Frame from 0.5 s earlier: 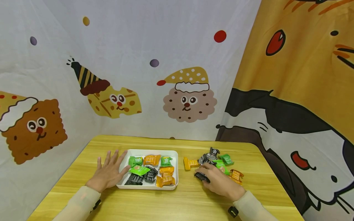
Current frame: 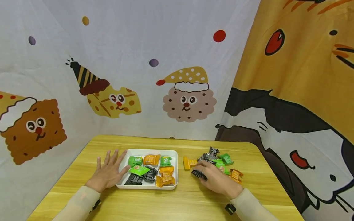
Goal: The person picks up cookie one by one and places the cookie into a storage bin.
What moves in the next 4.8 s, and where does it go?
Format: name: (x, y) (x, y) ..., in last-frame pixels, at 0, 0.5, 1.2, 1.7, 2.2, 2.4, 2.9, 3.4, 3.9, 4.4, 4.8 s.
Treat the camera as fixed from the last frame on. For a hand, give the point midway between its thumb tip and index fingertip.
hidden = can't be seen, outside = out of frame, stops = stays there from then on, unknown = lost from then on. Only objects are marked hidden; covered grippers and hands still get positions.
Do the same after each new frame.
flat black cookie packet: (199, 175) (190, 170) (174, 162) (166, 159) (164, 158) (163, 158) (164, 158) stops
right hand: (197, 174) (187, 169) (171, 162) (164, 160) (161, 160) (161, 160) (162, 159) (164, 159) (173, 162) (181, 165) (188, 167)

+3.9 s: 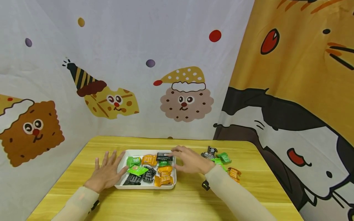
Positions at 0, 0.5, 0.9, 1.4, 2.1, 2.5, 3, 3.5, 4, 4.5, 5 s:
orange cookie packet: (185, 164) (185, 164) (185, 164) (185, 164) (188, 165) (187, 164) (186, 165) (185, 164) (182, 163) (167, 175) (160, 179)
right hand: (171, 161) (180, 164) (186, 166) (188, 167) (185, 166) (185, 165) (184, 166) (183, 165) (180, 164) (166, 175) (159, 179)

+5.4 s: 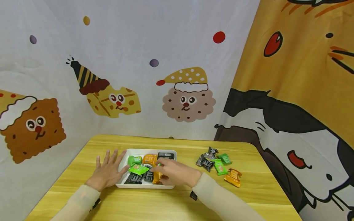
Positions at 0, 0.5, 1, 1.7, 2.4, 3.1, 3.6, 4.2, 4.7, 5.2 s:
orange cookie packet: (157, 176) (148, 165) (143, 161) (142, 159) (143, 155) stops
right hand: (156, 176) (147, 168) (140, 163) (141, 161) (155, 164) (178, 168) (190, 167) (200, 165) stops

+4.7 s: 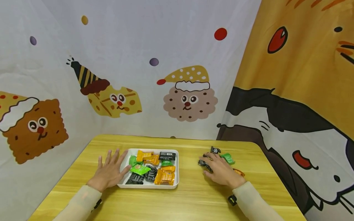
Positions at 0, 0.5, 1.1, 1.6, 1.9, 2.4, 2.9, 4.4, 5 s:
black cookie packet with white lettering: (204, 164) (204, 164) (203, 165) (203, 165) (202, 165) (200, 164) (195, 163) (149, 162) (135, 165)
right hand: (203, 165) (203, 165) (203, 166) (203, 167) (203, 167) (200, 166) (195, 164) (150, 163) (135, 167)

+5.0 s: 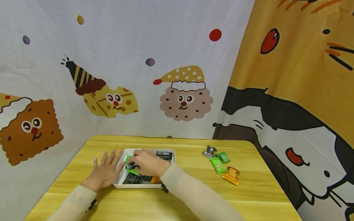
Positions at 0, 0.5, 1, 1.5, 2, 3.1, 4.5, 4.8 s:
black cookie packet with white lettering: (132, 165) (125, 174) stops
right hand: (132, 167) (127, 173) (128, 172) (141, 169) (157, 165) (195, 154) (207, 152) (206, 153)

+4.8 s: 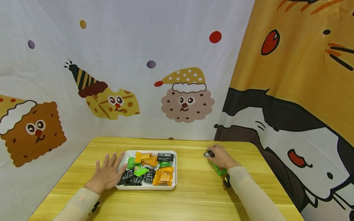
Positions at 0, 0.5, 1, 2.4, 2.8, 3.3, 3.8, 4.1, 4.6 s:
black and silver cookie packet: (210, 154) (208, 154) (208, 155) (199, 156) (193, 156) (184, 156) (169, 159) (161, 162) (147, 167)
right hand: (207, 155) (207, 156) (207, 156) (198, 154) (193, 154) (183, 153) (169, 156) (159, 159) (146, 166)

